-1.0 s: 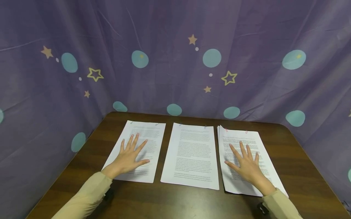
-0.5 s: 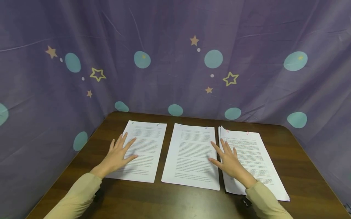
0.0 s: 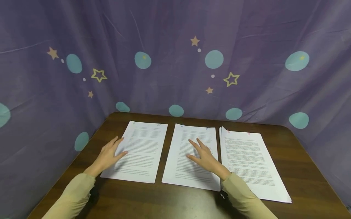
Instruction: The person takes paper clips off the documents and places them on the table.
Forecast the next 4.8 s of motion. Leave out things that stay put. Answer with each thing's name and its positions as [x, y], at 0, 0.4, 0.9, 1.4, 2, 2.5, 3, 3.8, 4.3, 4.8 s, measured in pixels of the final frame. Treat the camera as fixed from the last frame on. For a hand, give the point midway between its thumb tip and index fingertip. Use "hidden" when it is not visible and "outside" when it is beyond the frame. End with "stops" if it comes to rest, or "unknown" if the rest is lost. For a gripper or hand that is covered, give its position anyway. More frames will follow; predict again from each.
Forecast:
white printed document: [139, 151] [139, 151] [139, 151] [139, 151] [140, 151] [139, 152] [137, 153] [155, 148] [168, 148] [183, 148]
green paper clip: [159, 125] [159, 125] [159, 125] [159, 125] [159, 125] [159, 126] [160, 128] [173, 115] [185, 113] [198, 111]
green paper clip: [133, 123] [133, 123] [133, 123] [133, 123] [133, 123] [134, 124] [134, 121] [144, 112] [154, 111] [165, 109]
left hand: [121, 145] [115, 145] [114, 146] [115, 147] [117, 149] [113, 146] [111, 150] [126, 144] [139, 147] [153, 148]
right hand: [184, 148] [169, 147] [160, 148] [157, 148] [154, 151] [157, 148] [156, 149] [174, 146] [189, 145] [205, 145]

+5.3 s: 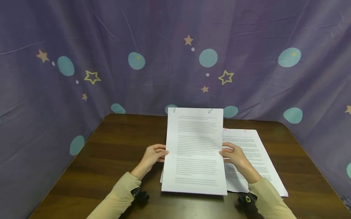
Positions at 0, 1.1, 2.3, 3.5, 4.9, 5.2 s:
white printed document: [195, 150] [201, 156] stops
green paper clip: [210, 111] [216, 116] [221, 116] [223, 120] [234, 115] [243, 121]
green paper clip: [174, 110] [180, 114] stops
left hand: [164, 150] [171, 154] stops
right hand: [217, 148] [229, 131] [219, 113] [221, 117] [232, 111] [243, 117]

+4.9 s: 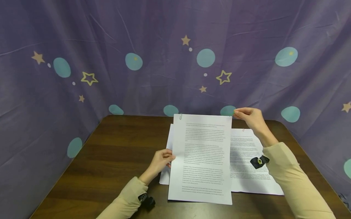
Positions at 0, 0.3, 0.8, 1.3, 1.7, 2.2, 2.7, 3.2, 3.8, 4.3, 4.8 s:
green paper clip: [233, 115] [242, 120] [255, 133] [266, 143] [270, 148] [270, 150] stops
right hand: [231, 111] [241, 117] [254, 130] [263, 141] [268, 147] [270, 150] [267, 146] [247, 130] [230, 116] [208, 111] [190, 111]

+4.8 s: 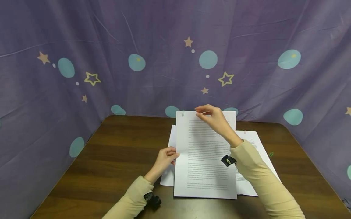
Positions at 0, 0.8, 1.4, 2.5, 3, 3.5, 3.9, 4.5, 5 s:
green paper clip: [183, 113] [184, 113] [185, 114] [187, 116] [187, 115] [188, 111] [194, 110] [209, 114] [226, 120]
right hand: [192, 112] [182, 112] [180, 113] [182, 113] [183, 111] [185, 107] [193, 106] [207, 110] [224, 116]

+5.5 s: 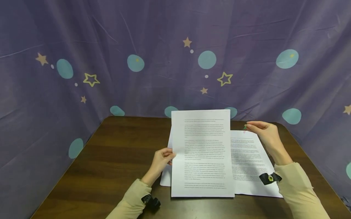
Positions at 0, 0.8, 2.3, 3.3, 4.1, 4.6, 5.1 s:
green paper clip: [245, 127] [270, 145] [276, 156] stops
right hand: [243, 124] [268, 141] [274, 154] [269, 148] [250, 140] [238, 140] [229, 143]

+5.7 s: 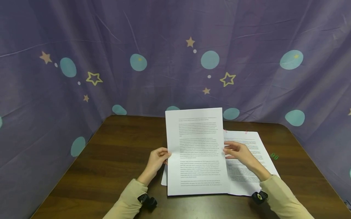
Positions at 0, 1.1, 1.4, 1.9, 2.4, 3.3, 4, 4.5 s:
white printed document: [196, 151] [176, 151] [170, 150] [159, 150] [152, 149] [142, 149] [140, 151] [139, 151]
left hand: [167, 153] [147, 152] [142, 151] [131, 149] [125, 148] [115, 147] stops
right hand: [220, 147] [199, 146] [193, 145] [181, 146] [173, 147] [161, 147] [159, 148] [158, 149]

